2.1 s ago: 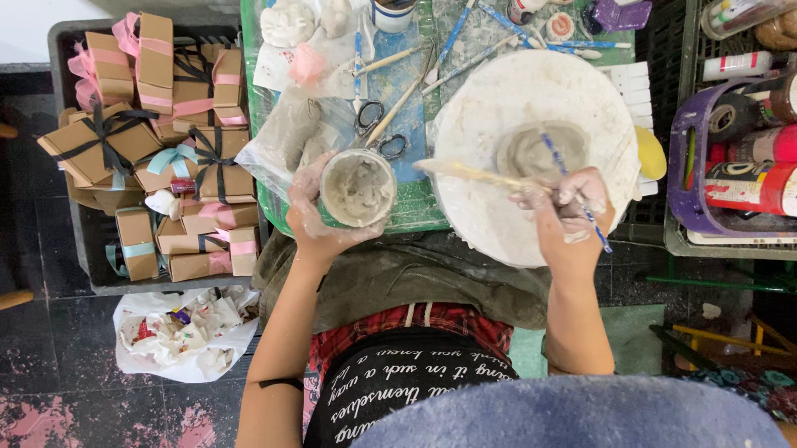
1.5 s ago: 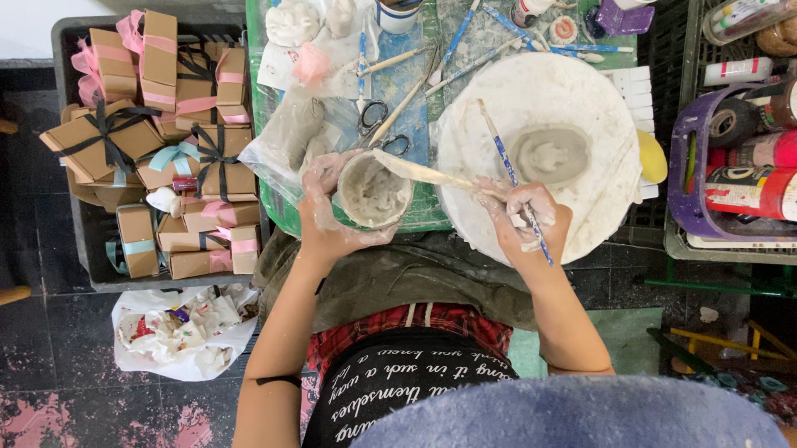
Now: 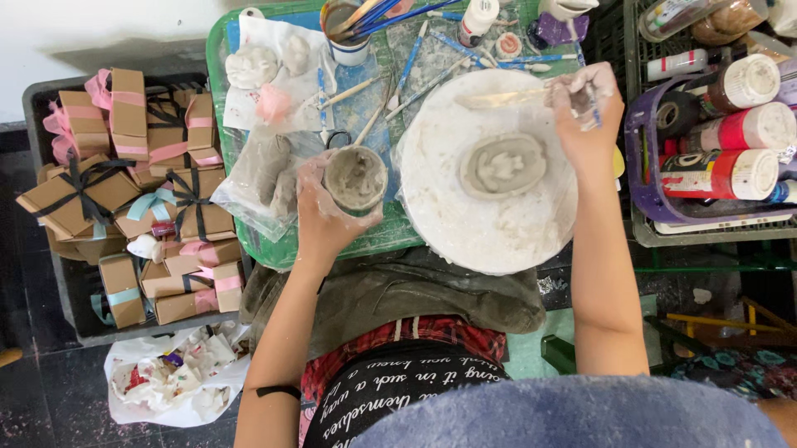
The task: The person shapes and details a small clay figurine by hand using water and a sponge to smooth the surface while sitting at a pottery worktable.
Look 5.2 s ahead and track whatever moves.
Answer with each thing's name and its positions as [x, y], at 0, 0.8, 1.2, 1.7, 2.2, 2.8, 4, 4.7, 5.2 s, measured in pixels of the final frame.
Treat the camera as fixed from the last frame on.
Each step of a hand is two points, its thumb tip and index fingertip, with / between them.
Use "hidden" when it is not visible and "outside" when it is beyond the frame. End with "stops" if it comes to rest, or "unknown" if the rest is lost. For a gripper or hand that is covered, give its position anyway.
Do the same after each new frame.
small cup of clay slip: [355, 178] [370, 205] [379, 200] stops
wooden modeling knife: [508, 96] [536, 113] stops
blue paintbrush: [592, 100] [604, 160] [596, 167] [590, 174] [587, 172] [594, 176] [584, 170] [571, 181] [574, 185]
oval gray clay dish: [503, 165] [503, 165] [503, 165] [514, 156] [525, 158] [541, 154] [471, 123] [464, 124] [464, 124]
round white turntable: [489, 172] [489, 172] [497, 160] [502, 157] [502, 156] [503, 156] [508, 157] [503, 168] [500, 167]
left hand: [378, 202]/[337, 156] [378, 241]/[355, 178] [436, 215]/[420, 153] [496, 203]/[507, 113] [495, 204]/[524, 115] [518, 186]/[566, 84] [477, 166]/[426, 88] [282, 138]/[279, 132] [301, 61]/outside
right hand: [560, 86]/[575, 86] [570, 182]/[588, 181] [556, 191]/[585, 188] [549, 191]/[576, 191] [552, 187]/[573, 188] [562, 183]/[580, 183] [553, 183]/[568, 180] [549, 181]/[568, 190] [589, 211]/[571, 191]

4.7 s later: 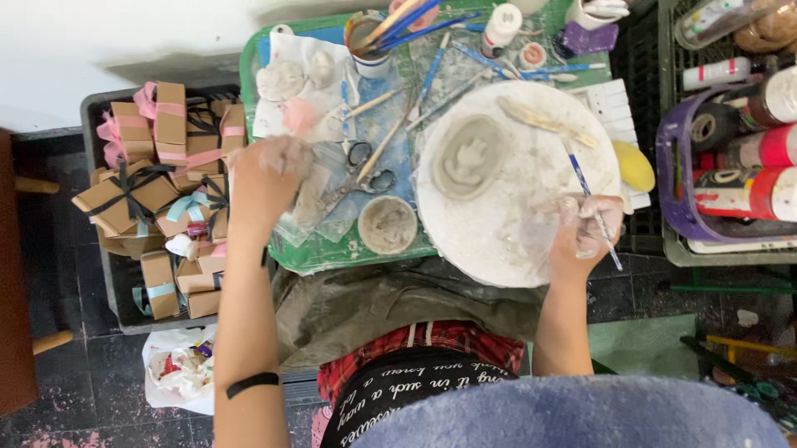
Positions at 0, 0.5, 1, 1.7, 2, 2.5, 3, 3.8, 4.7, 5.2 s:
blue paintbrush: [589, 199] [591, 204] [567, 200] [567, 209] [543, 207] [533, 202] [546, 210] [525, 209] [457, 193] [447, 224]
small clay figurine: [320, 67] [321, 64] [369, 133] [469, 197] [471, 199] [470, 208] [455, 206] [359, 191] [323, 190] [396, 194]
left hand: [301, 147]/[298, 141] [324, 71]/outside [362, 143]/[348, 74] [465, 210]/[459, 145] [466, 219]/[462, 151] [467, 228]/[453, 156] [454, 227]/[453, 163] [341, 190]/[351, 159] [318, 200]/[295, 169] [403, 209]/[358, 164]
right hand: [566, 198]/[585, 208] [605, 232]/[589, 209] [582, 227]/[563, 212] [537, 221]/[551, 219] [510, 226]/[530, 223] [497, 223]/[525, 219] [519, 223]/[537, 220] [534, 201]/[520, 198] [460, 206]/[458, 194] [419, 221]/[442, 218]

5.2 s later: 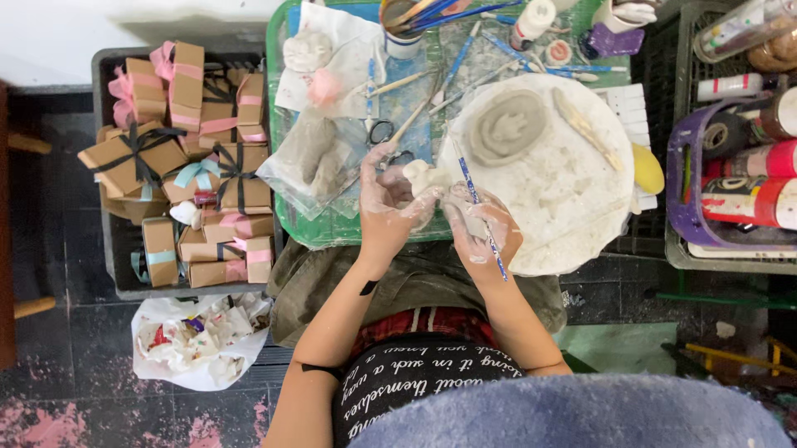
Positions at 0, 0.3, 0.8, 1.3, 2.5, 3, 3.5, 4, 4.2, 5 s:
blue paintbrush: [479, 212] [511, 180] [476, 217] [443, 220] [469, 240] [465, 247] [469, 240] [456, 241] [448, 249] [453, 254]
small clay figurine: [426, 179] [439, 158] [311, 182] [320, 188] [393, 194] [393, 195] [394, 193] [398, 196] [389, 192] [387, 191]
left hand: [435, 194]/[392, 146] [443, 183]/[409, 140] [306, 190]/[294, 167] [319, 196]/[295, 169] [391, 205]/[380, 168] [388, 202]/[382, 169] [383, 198]/[383, 168] [384, 202]/[382, 171] stops
right hand: [450, 207]/[476, 205] [503, 211]/[525, 208] [478, 217]/[483, 213] [438, 221]/[446, 216] [481, 251]/[481, 248] [470, 256]/[472, 258] [477, 255]/[472, 255] [465, 254]/[462, 252] [465, 265]/[451, 262] [466, 266]/[460, 262]

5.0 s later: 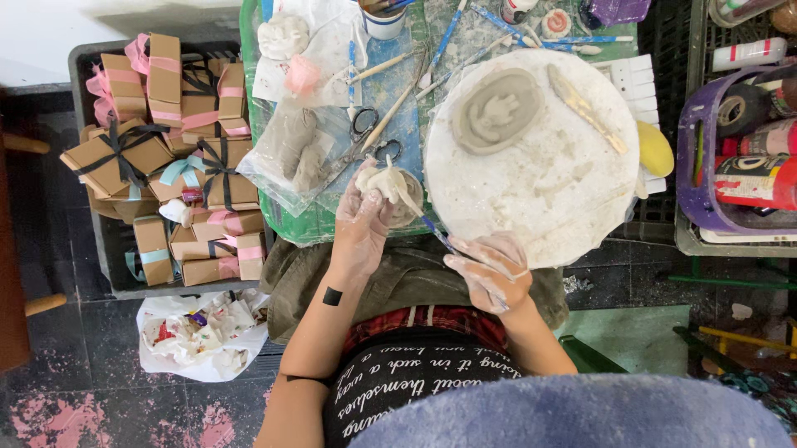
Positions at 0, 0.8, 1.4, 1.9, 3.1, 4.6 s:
blue paintbrush: [451, 249] [457, 249] [464, 247] [476, 233] [464, 204] [484, 220]
small clay figurine: [382, 183] [379, 183] [381, 181] [386, 184] [411, 206] [403, 200]
left hand: [376, 193]/[370, 162] [375, 191]/[366, 160] [379, 192]/[367, 159] [390, 201]/[367, 159] [421, 214]/[381, 198] [414, 216]/[376, 167]
right hand: [465, 261]/[458, 258] [469, 260]/[461, 255] [477, 256]/[472, 255] [486, 249]/[486, 249] [447, 244]/[457, 237] [459, 256]/[474, 244]

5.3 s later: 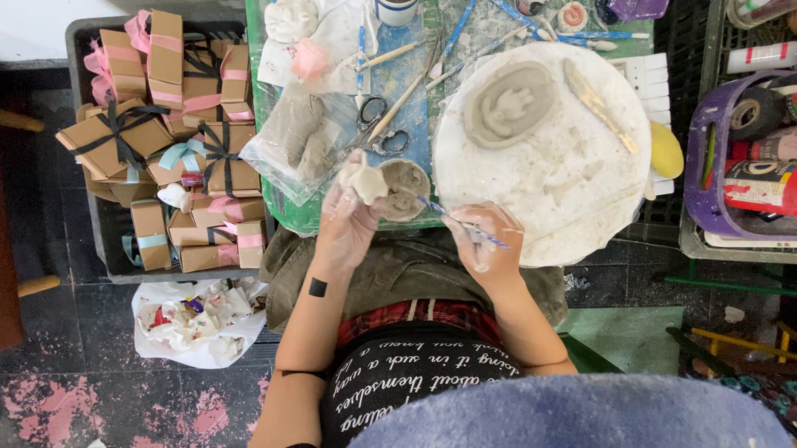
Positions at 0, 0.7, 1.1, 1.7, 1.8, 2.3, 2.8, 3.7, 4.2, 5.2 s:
blue paintbrush: [451, 217] [476, 210] [471, 232] [458, 249] [465, 257] [473, 249] [481, 257] [476, 255] [495, 209] [491, 255]
small clay figurine: [364, 182] [363, 193] [378, 201] [376, 201] [374, 199] [379, 203] [377, 204] [377, 203] [384, 206] [390, 218]
left hand: [351, 190]/[358, 153] [366, 211]/[343, 162] [388, 220]/[351, 169] [388, 217]/[346, 175] [388, 216]/[345, 175] [390, 221]/[350, 178] [391, 222]/[351, 178] [392, 220]/[352, 172] [398, 225]/[364, 174] [398, 239]/[378, 183]
right hand: [448, 217]/[459, 214] [494, 216]/[493, 209] [492, 248]/[491, 235] [479, 263]/[472, 256] [484, 262]/[476, 257] [495, 268]/[488, 256] [498, 273]/[490, 260] [493, 268]/[488, 261] [525, 210]/[512, 209] [516, 273]/[508, 259]

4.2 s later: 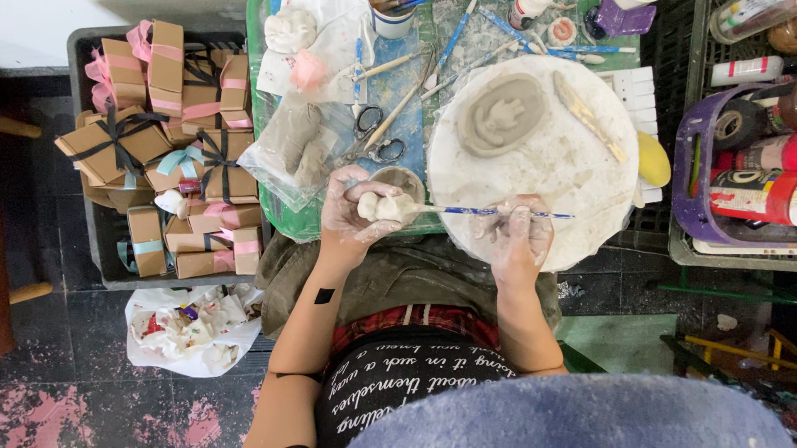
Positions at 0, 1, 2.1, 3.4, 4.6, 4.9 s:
blue paintbrush: [493, 212] [490, 256] [504, 255] [495, 250] [502, 236] [507, 238]
small clay figurine: [385, 208] [390, 219] [392, 210] [390, 192] [397, 200] [400, 212]
left hand: [398, 227]/[365, 176] [398, 240]/[379, 185] [402, 230]/[376, 176] [406, 209]/[367, 163] [411, 221]/[374, 177] [412, 222]/[384, 197]
right hand: [522, 213]/[510, 212] [515, 273]/[507, 260] [526, 277]/[513, 263] [514, 263]/[504, 251] [524, 252]/[521, 242] [532, 255]/[527, 248]

